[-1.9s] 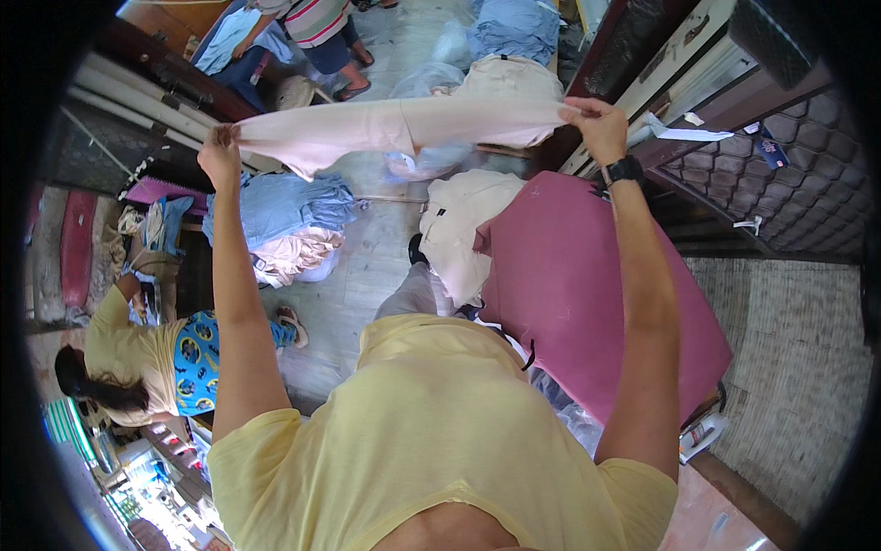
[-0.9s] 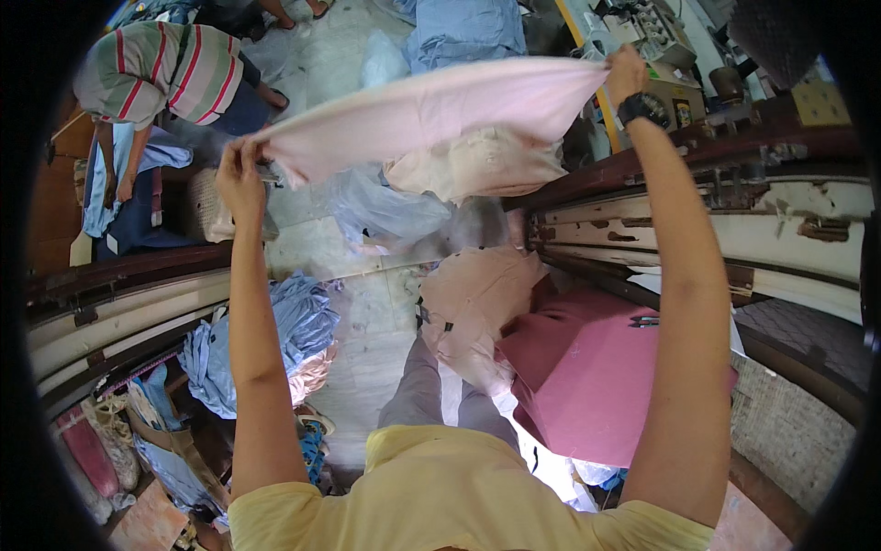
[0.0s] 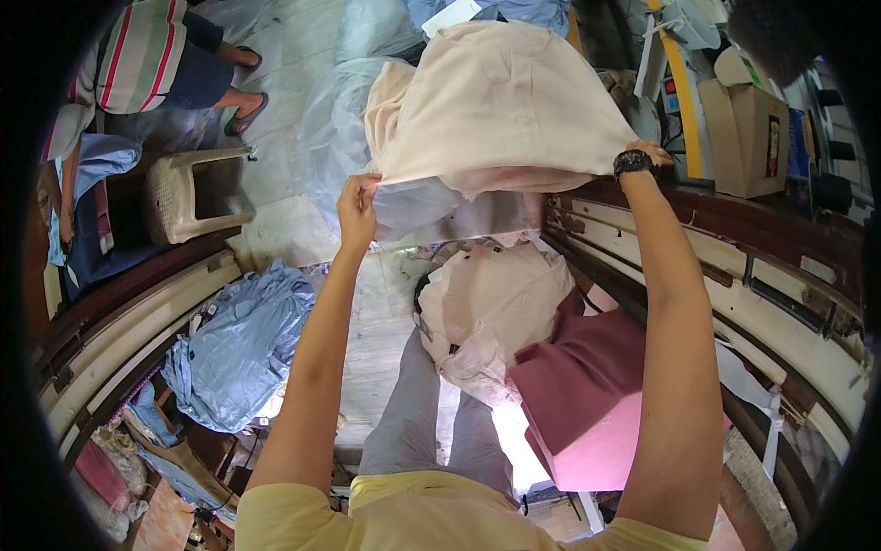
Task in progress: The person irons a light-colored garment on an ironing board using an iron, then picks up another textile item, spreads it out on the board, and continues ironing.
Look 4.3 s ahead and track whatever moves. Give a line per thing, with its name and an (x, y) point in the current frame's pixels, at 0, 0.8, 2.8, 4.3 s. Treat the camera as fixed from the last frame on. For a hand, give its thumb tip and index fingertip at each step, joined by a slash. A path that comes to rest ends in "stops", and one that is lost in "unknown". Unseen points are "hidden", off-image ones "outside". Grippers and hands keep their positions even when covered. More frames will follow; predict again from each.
cream garment (first): (498, 107) (515, 158) stops
cream garment with hang tag: (493, 310) (492, 302) outside (651, 402)
left hand: (375, 187)/(379, 183) (473, 342)/(467, 327) outside (604, 472)/(613, 473)
right hand: (632, 150)/(639, 146) (471, 378)/(481, 364) outside (706, 433)/(710, 428)

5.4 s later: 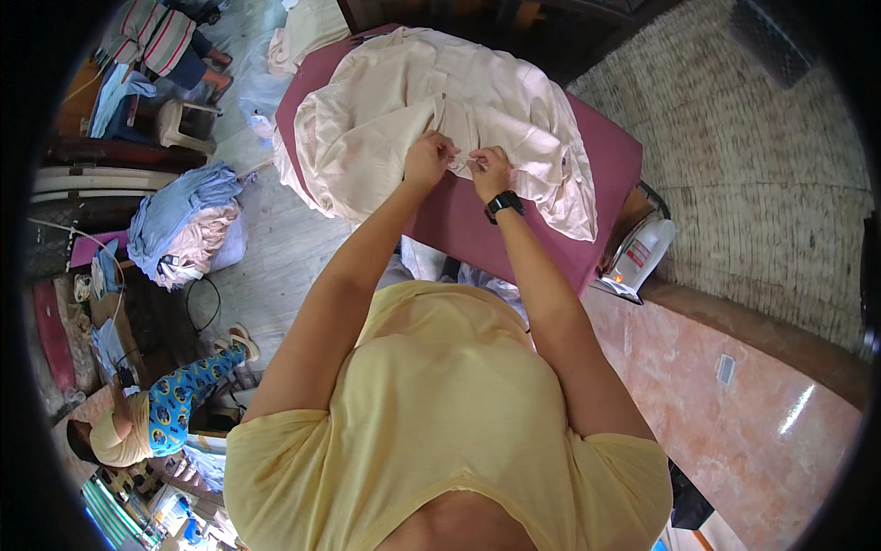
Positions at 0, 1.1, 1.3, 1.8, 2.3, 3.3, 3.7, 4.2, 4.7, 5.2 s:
cream garment with hang tag: (447, 117) (422, 129) (415, 133) (412, 132) (380, 128) (395, 133) (395, 135) (381, 129) (381, 129) (394, 116)
small dark thread snips: hidden hidden hidden hidden (366, 32) (310, 184) (316, 195) (318, 126) (361, 41) (348, 35)
left hand: (448, 150)/(446, 144) (315, 234)/(318, 238) (299, 238)/(303, 245) (362, 213)/(372, 215) (360, 216)/(357, 214) (344, 205)/(350, 209) (348, 207)/(354, 208) (288, 259)/(276, 252) (355, 243)/(342, 228) (379, 212)/(378, 203)
right hand: (467, 163)/(470, 156) (398, 186)/(389, 182) (378, 180)/(384, 170) (354, 172)/(363, 164) (383, 36)/(386, 34) (364, 195)/(364, 189) (361, 204)/(363, 197) (357, 134)/(352, 124) (376, 35)/(369, 32) (391, 213)/(379, 194)

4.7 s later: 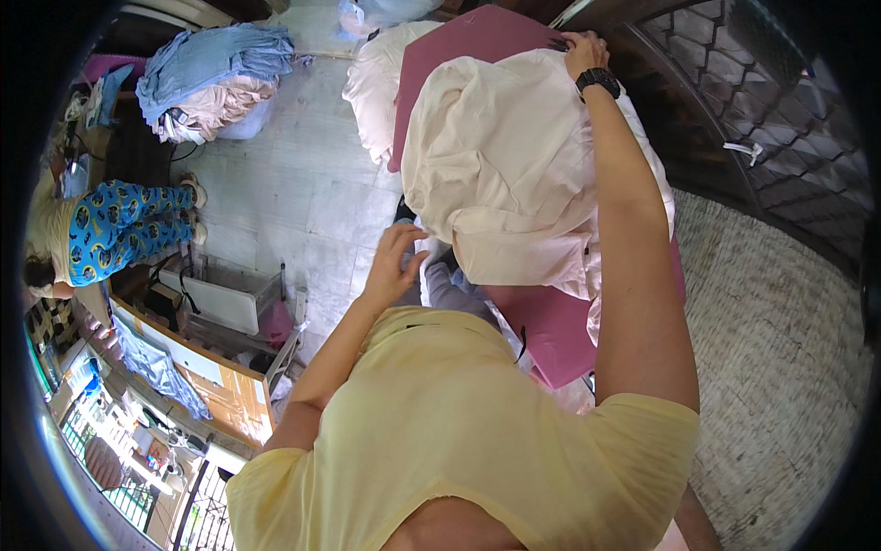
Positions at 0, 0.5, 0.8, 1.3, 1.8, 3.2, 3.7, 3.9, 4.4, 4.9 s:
cream garment with hang tag: (516, 165) (564, 185) (577, 207) (567, 186) (593, 234) (719, 338) (643, 313) (564, 304) (618, 341) (562, 233)
small dark thread snips: (559, 44) (577, 54) stops
left hand: (426, 255)/(422, 233) (481, 258)/(485, 248) (513, 223)/(521, 211) (490, 227)/(489, 217) (478, 198)/(473, 198) unknown
right hand: (567, 42)/(562, 32) (496, 273)/(497, 248) (625, 252)/(646, 240) (560, 238)/(569, 238) (665, 263)/(664, 255) unknown

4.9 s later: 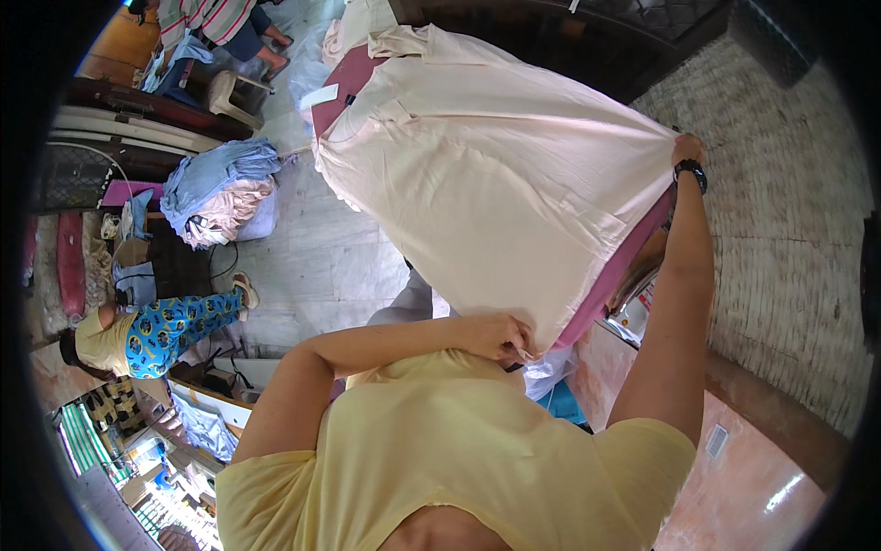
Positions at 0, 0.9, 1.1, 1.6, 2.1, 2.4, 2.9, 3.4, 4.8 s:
left hand: (517, 364)/(526, 359) (324, 178)/(321, 180) (320, 177)/(318, 186) (344, 111)/(339, 102) (413, 53)/(410, 38) (449, 26)/(466, 14) (447, 47)/(447, 41) (419, 40)/(417, 36) (550, 298)/(578, 296)
right hand: (676, 142)/(674, 136) (553, 312)/(564, 318) (568, 335)/(578, 336) (593, 304)/(608, 309) (629, 199)/(648, 201) (636, 201)/(655, 210) (638, 195)/(652, 201) (654, 180)/(664, 188) (529, 343)/(528, 346)

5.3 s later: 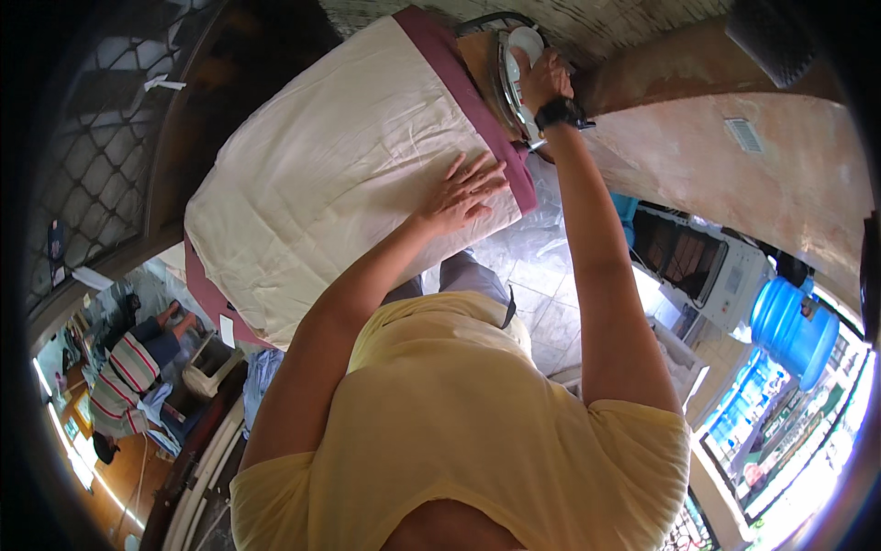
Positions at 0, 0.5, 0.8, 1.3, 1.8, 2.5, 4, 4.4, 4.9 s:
cream garment with hang tag: (351, 179) (329, 193) (329, 193) (329, 193) (336, 195) (342, 190) (342, 194) (337, 196) (321, 195)
white electric iron: (529, 83) (507, 204) (509, 213) (504, 194) (491, 166) (449, 127) (385, 161) (339, 196) (293, 244)
left hand: (490, 211)/(506, 183) (451, 125)/(457, 98) (448, 125)/(455, 97) (449, 118)/(456, 93) (268, 262)/(259, 259) (263, 283)/(258, 290) (247, 274)/(249, 282) stops
right hand: (514, 55)/(548, 55) (496, 192)/(528, 189) (493, 197)/(519, 206) (489, 175)/(518, 184) (481, 147)/(504, 135) (441, 111)/(462, 110) (393, 175)/(390, 143) (346, 211)/(341, 177) (294, 259)/(296, 222)

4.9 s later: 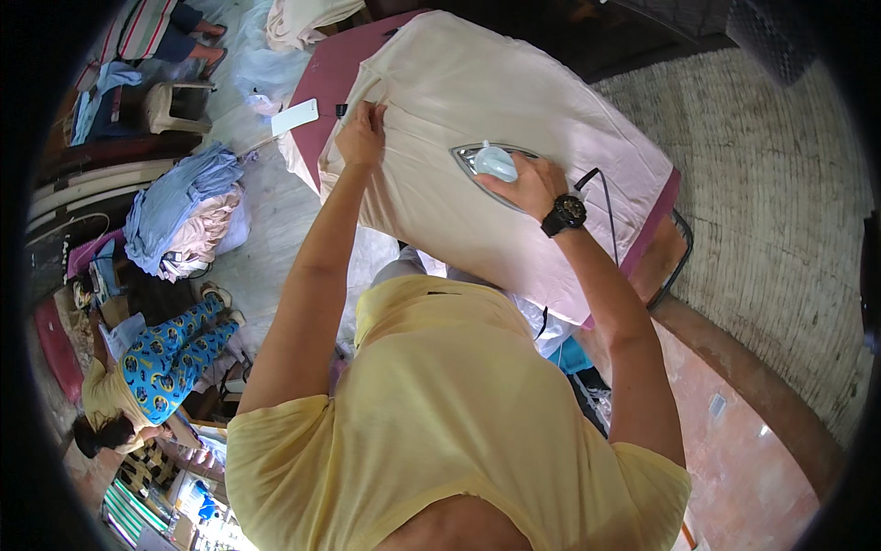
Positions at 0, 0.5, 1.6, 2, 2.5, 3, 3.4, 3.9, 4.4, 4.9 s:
cream garment with hang tag: (498, 152) (500, 154) (496, 161) (499, 162) (501, 157) (492, 151) (480, 158) stops
white electric iron: (498, 174) (445, 146) (562, 215) (597, 237) (519, 192) (406, 126) (406, 117) (427, 135) (406, 153) (438, 164)
left hand: (383, 106)/(372, 111) (380, 108)/(371, 112) (375, 104)/(362, 108) (371, 103)/(358, 109) (370, 103)/(359, 108) (370, 105)/(361, 109) (363, 110)/(362, 106) (364, 139)/(351, 140) (356, 138)/(350, 138) (366, 112)/(360, 108)
right hand: (483, 180)/(511, 163) (409, 148)/(446, 138) (541, 225)/(570, 217) (579, 251)/(603, 238) (500, 199)/(528, 179) (383, 129)/(417, 111) (379, 119)/(416, 102) (403, 138)/(434, 120) (386, 161)/(416, 140) (413, 167)/(447, 148)

